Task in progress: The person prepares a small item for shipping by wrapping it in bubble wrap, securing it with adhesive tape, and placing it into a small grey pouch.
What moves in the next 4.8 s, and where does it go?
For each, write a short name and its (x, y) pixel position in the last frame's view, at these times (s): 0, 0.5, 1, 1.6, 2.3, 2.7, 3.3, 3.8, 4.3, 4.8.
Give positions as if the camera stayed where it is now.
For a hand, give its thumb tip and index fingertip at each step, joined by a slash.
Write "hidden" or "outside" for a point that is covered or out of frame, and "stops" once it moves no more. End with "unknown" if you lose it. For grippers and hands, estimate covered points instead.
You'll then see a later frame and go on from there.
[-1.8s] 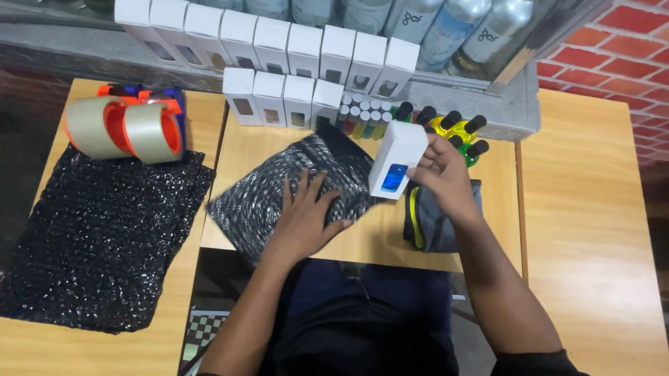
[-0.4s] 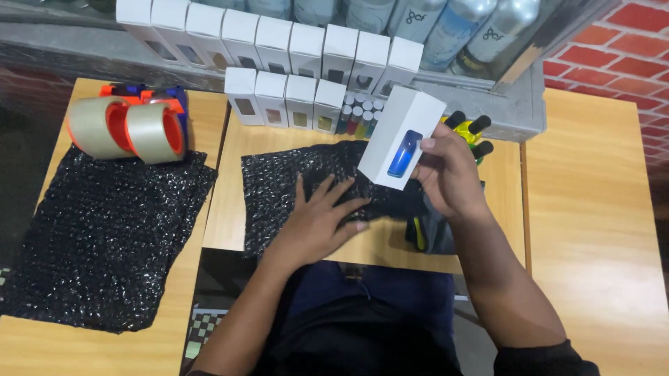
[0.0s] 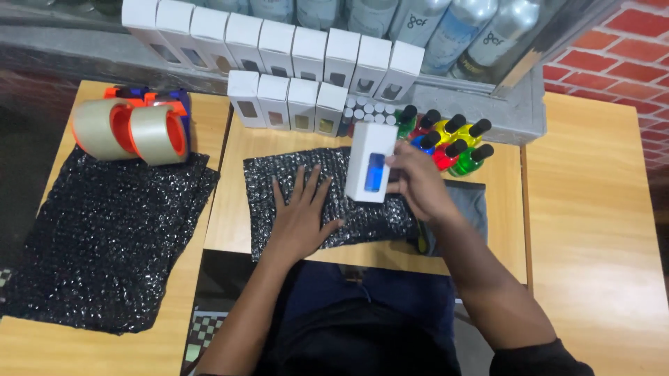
white box with blue bottle in window: (371, 162) (341, 189) (346, 189) (343, 194) (341, 195) (326, 193) (340, 200) (344, 200) (343, 190) (343, 192)
left hand: (346, 219)/(330, 180) (322, 196)/(318, 168) (327, 200)/(315, 167) (324, 199)/(313, 168) (343, 240)/(342, 160) (326, 235)/(318, 161) (337, 237)/(339, 164) (347, 245)/(336, 160) (336, 246)/(322, 164) (342, 242)/(326, 163)
right hand: (387, 158)/(376, 143) (351, 185)/(350, 175) (346, 215)/(351, 154) (341, 234)/(334, 160) (353, 246)/(349, 165) (360, 250)/(351, 182) (354, 245)/(347, 175) (356, 240)/(342, 167) (357, 226)/(341, 156) (351, 235)/(348, 156)

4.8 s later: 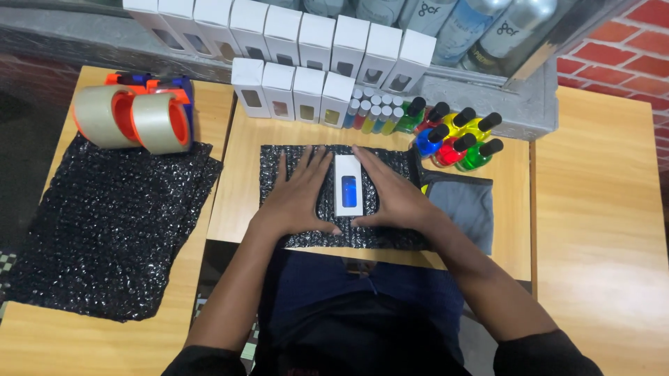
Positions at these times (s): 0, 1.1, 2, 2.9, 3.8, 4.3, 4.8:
white box with blue bottle in window: (348, 186) (346, 190) (343, 191) (342, 192) (345, 199) (341, 198) (364, 182)
black bubble wrap sheet: (342, 196) (343, 197) (343, 196) (341, 198) (339, 212) (340, 213) (342, 200)
left hand: (346, 236)/(332, 156) (348, 236)/(327, 159) (340, 233)/(352, 156) (297, 194)/(281, 164) (326, 184)/(325, 166) (355, 229)/(352, 217) (355, 257)/(366, 249)
right hand: (355, 229)/(354, 149) (351, 232)/(344, 152) (357, 238)/(357, 163) (368, 207)/(368, 188) (376, 244)/(372, 232) (352, 219)/(337, 181) (368, 207)/(367, 165)

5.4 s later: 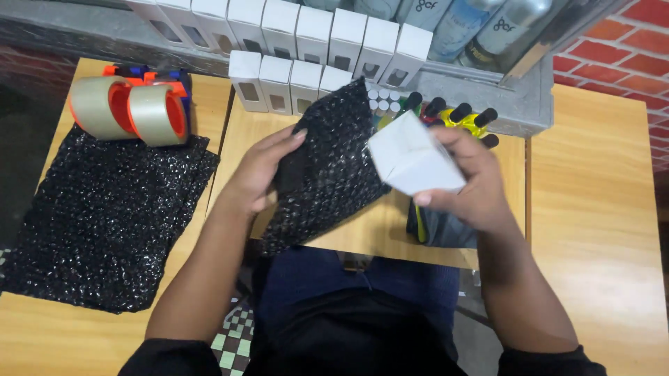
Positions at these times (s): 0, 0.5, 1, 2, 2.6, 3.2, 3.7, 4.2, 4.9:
white box with blue bottle in window: (415, 157) (424, 185) (353, 186) (339, 184) (346, 181) (343, 181) (344, 182) (345, 186) (344, 188)
black bubble wrap sheet: (326, 165) (363, 212) (322, 207) (333, 206) (343, 202) stops
left hand: (308, 135)/(314, 123) (344, 174)/(342, 166) (315, 139)/(317, 121) (327, 225)/(318, 148) (338, 210)/(321, 140) (326, 199)/(333, 167) (326, 200)/(331, 154) (324, 216)/(322, 142) (326, 205)/(334, 178)
right hand: (411, 203)/(422, 138) (428, 231)/(435, 163) (360, 204)/(359, 171) (344, 201)/(346, 169) (353, 198)/(352, 165) (354, 198)/(350, 166) (360, 198)/(353, 169) (359, 202)/(354, 171) (349, 262)/(339, 243)

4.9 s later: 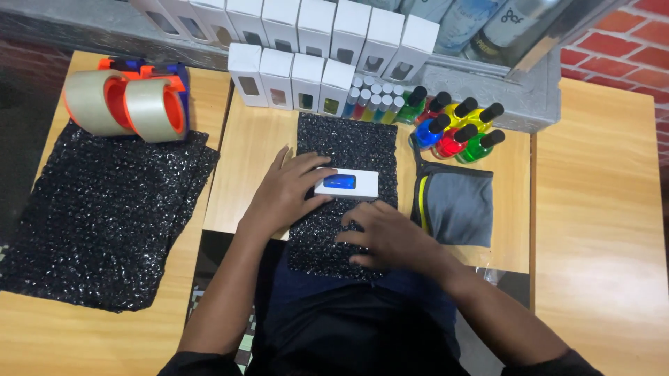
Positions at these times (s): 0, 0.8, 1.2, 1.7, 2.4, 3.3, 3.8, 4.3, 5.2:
black bubble wrap sheet: (344, 197) (345, 171) (348, 160) (349, 159) (346, 163) (347, 163) (349, 164) (351, 166) (348, 159)
left hand: (328, 201)/(337, 174) (325, 198)/(332, 166) (324, 152)/(316, 129) (321, 144)/(309, 127) (347, 204)/(347, 166) (340, 202)/(334, 166) (345, 204)/(342, 166) (349, 197)/(339, 163) (342, 187)/(340, 147)
right hand: (351, 259)/(341, 240) (367, 173)/(362, 172) (376, 179)/(378, 145) (379, 165)/(378, 132) (358, 204)/(359, 165) (354, 205)/(361, 172) (358, 206)/(359, 168) (362, 201)/(361, 167) (363, 188)/(359, 151)

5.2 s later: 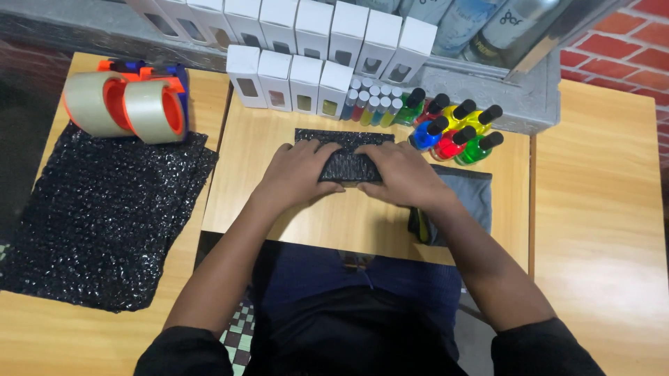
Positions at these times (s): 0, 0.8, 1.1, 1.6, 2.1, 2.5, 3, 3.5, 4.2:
left hand: (341, 188)/(340, 148) (341, 175)/(333, 152) (339, 188)/(332, 156) (344, 175)/(342, 139) (336, 178)/(334, 166) (343, 163)/(338, 161) (349, 179)/(363, 152) (347, 179)/(360, 147) (346, 179)/(356, 149)
right hand: (362, 190)/(358, 153) (354, 181)/(362, 158) (356, 194)/(363, 139) (364, 180)/(368, 142) (363, 181)/(375, 167) (367, 176)/(378, 172) (365, 174)/(372, 163) (394, 204)/(407, 183) (457, 229)/(460, 220)

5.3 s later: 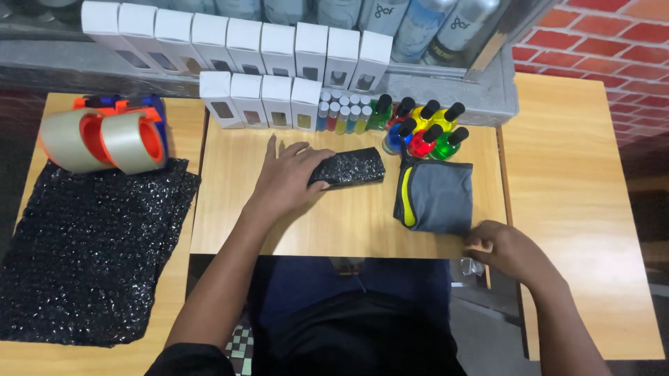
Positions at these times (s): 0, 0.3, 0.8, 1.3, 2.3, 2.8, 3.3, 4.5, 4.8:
black bubble wrap sheet: (337, 169) (338, 170) (339, 170) (338, 171) (325, 175) stops
strip of clear tape: (471, 265) (472, 264) (474, 260) (459, 202) (339, 148) (325, 158) (312, 156) (314, 175) (316, 176)
small piece of clear tape: hidden hidden hidden hidden hidden hidden (295, 154) (252, 158) (269, 194)
left hand: (327, 186)/(332, 155) (325, 186)/(332, 156) (325, 186)/(331, 157) (328, 187)/(332, 158) (329, 186)/(323, 154) (308, 143)/(321, 148) (288, 132)/(297, 138) (238, 145)/(238, 147) (268, 192)/(265, 191)
right hand: (464, 254)/(467, 251) (459, 255)/(464, 247) (470, 250)/(478, 247) (476, 182)/(477, 186) (357, 133)/(356, 137) (344, 143)/(343, 143) (334, 158)/(334, 156) (332, 160)/(331, 159) (330, 160)/(328, 159)

